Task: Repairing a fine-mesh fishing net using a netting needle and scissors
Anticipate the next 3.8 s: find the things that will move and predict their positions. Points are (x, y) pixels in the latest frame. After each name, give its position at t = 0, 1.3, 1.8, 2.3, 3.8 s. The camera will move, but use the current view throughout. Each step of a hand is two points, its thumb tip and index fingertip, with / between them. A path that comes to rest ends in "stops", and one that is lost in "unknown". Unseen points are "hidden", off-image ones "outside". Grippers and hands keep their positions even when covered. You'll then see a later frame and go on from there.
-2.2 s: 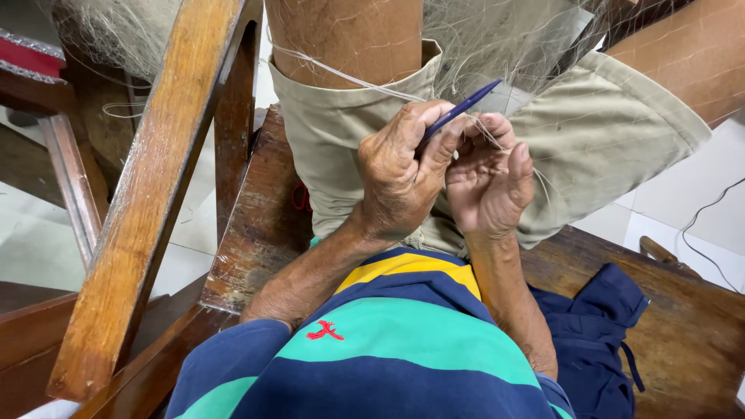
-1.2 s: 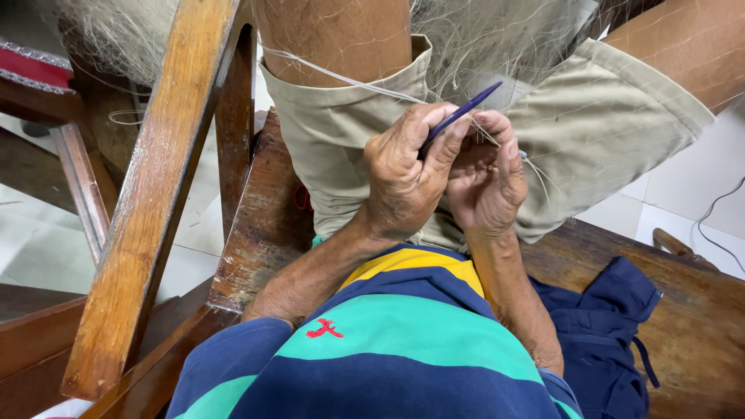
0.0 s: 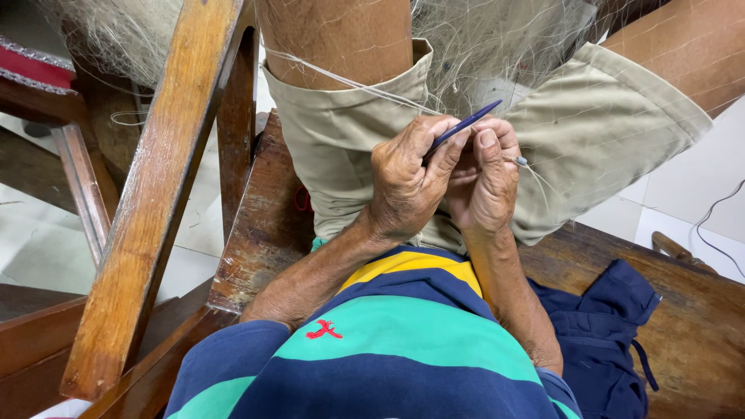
blue plastic netting needle: (463, 123) (456, 89) (490, 134) (476, 133) (493, 175)
fine-mesh fishing net with weighted edge line: (489, 58) (531, 63) (528, 60) (528, 61) (514, 55)
left hand: (459, 132)/(457, 130) (540, 9)/(557, 45) (483, 106)/(474, 112) (470, 102)/(464, 106) (479, 147)/(494, 146)
right hand: (490, 138)/(482, 135) (494, 152)/(491, 155) stops

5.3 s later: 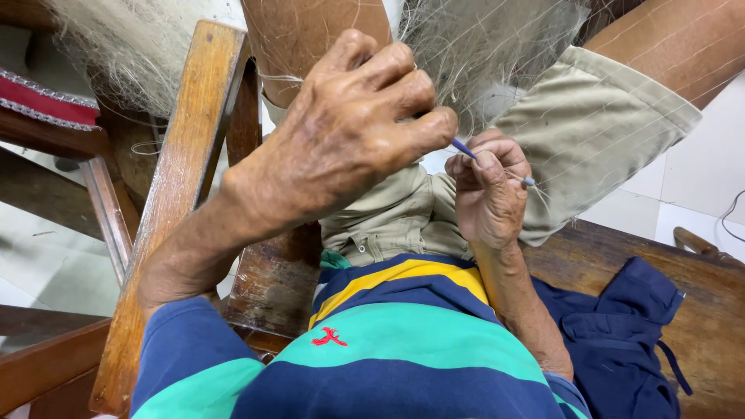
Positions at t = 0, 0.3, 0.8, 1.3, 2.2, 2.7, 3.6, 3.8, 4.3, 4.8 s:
blue plastic netting needle: (461, 147) (465, 156) (566, 109) (571, 66) (470, 134) (454, 138) (431, 143) (425, 152) (414, 128) (390, 139)
fine-mesh fishing net with weighted edge line: (483, 64) (487, 63) (511, 9) (591, 23) (506, 59) (501, 65) (472, 65) (470, 66) stops
left hand: (443, 105)/(432, 125) (442, 106)/(434, 129) (511, 113)/(542, 79) (507, 82)/(546, 43) (460, 96)/(451, 100) unknown

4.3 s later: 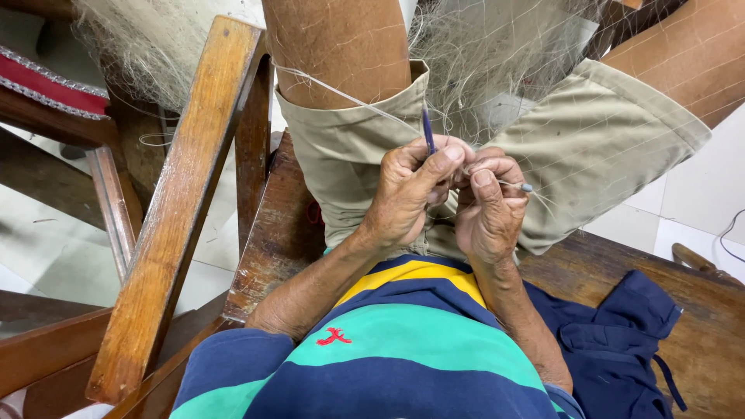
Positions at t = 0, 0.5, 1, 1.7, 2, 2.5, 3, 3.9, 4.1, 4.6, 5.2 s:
blue plastic netting needle: (428, 133) (405, 142) (384, 148) (416, 141) (413, 156) (422, 176) (417, 166) (414, 158) (403, 156) (411, 170) (402, 160)
left hand: (460, 150)/(466, 151) (442, 142)/(443, 145) (428, 143)/(432, 139) (460, 140)/(462, 131) (462, 157)/(454, 133) (467, 172)/(462, 171) (455, 172)/(456, 170) (455, 160)/(451, 152) (448, 159)/(454, 155) (451, 169)/(455, 152) (459, 156)/(458, 150)
right hand: (480, 169)/(477, 169) (485, 168)/(481, 170) (503, 172)/(498, 172) (512, 179)/(506, 177) (510, 178)/(506, 177) (500, 178)/(495, 181) (497, 181)/(493, 182) (496, 188)/(492, 188) (492, 189)/(489, 189) (481, 191)/(480, 190) (480, 192)/(480, 189)

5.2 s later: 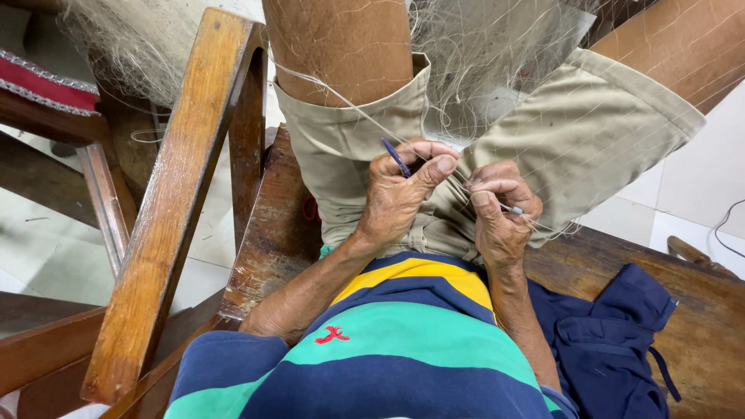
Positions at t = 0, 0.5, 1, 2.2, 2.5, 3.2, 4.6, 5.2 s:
blue plastic netting needle: (397, 159) (399, 157) (398, 156) (413, 169) (417, 171) (407, 157) (375, 166) (347, 151)
left hand: (454, 155)/(454, 149) (453, 157)/(455, 150) (452, 152)/(459, 148) (450, 146)/(459, 147) (454, 147)/(463, 148) (448, 143)/(459, 145) (413, 153)/(421, 123) (406, 139)/(412, 109)
right hand: (476, 191)/(476, 188) (479, 191)/(479, 187) (483, 189)/(485, 188) (469, 179)/(473, 178) (465, 183)/(469, 182) (513, 174)/(499, 171) (497, 179)/(479, 167) (560, 187)/(538, 173)

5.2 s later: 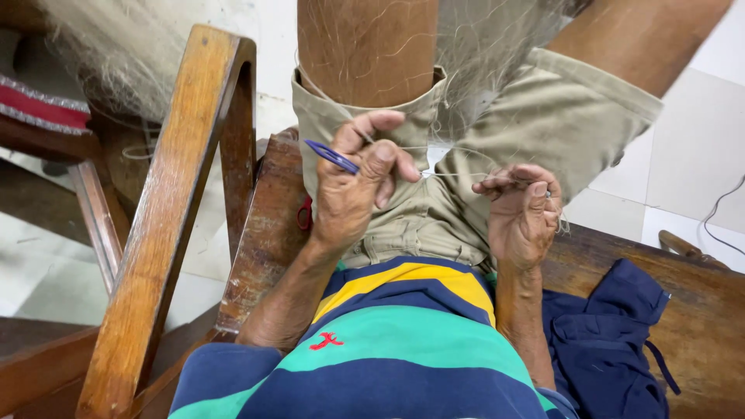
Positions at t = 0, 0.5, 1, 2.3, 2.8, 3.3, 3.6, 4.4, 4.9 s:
blue plastic netting needle: (334, 157) outside outside (317, 122) (333, 140) (326, 148) (323, 149) (332, 141) (336, 135)
fine-mesh fishing net with weighted edge line: (471, 70) outside outside (499, 67) (491, 73) (486, 76) (485, 74) (487, 71) (487, 66)
left hand: (390, 143)/(396, 114) outside outside (362, 106)/(357, 111) (367, 111)/(347, 118) (364, 114)/(341, 118) (360, 116)/(338, 119) (367, 106)/(345, 111) (373, 101)/(349, 105)
right hand: (544, 184)/(523, 172) outside outside (615, 142)/(622, 145) (657, 215)/(671, 207) (496, 154)/(470, 141) (486, 145)/(473, 142) (478, 162)/(475, 160) (475, 159)/(472, 158)

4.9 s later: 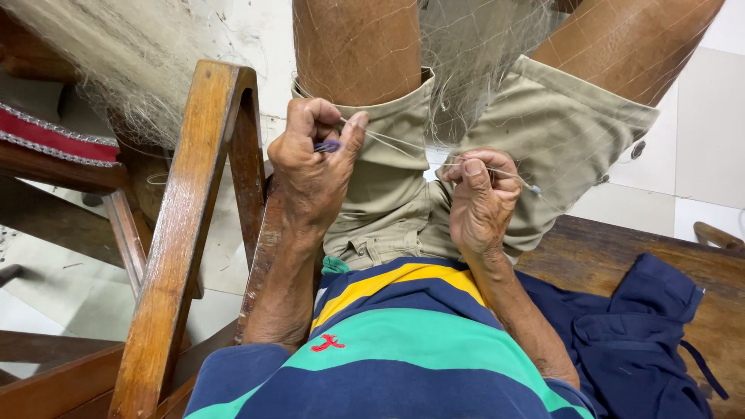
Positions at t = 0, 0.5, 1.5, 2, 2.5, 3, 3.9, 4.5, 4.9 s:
blue plastic netting needle: (327, 147) (203, 156) hidden hidden hidden hidden (448, 227) (426, 152) (435, 144)
fine-mesh fishing net with weighted edge line: (466, 70) (463, 71) (550, 106) (539, 102) (539, 102) (539, 102) (539, 102) (461, 69) (464, 69)
left hand: (359, 112)/(337, 118) (271, 152)/(333, 156) outside/(381, 78) (247, 122)/(296, 141) outside/(408, 38) outside/(451, 60) (470, 201)/(483, 179) (459, 152)/(462, 158) (468, 126)/(472, 136)
right hand: (468, 160)/(465, 159) (467, 164)/(469, 159) (461, 152)/(443, 143) (479, 216)/(456, 153) (473, 220)/(444, 170) (449, 188)/(448, 188) (468, 204)/(468, 212) (475, 158)/(475, 168) (488, 136)/(487, 143)

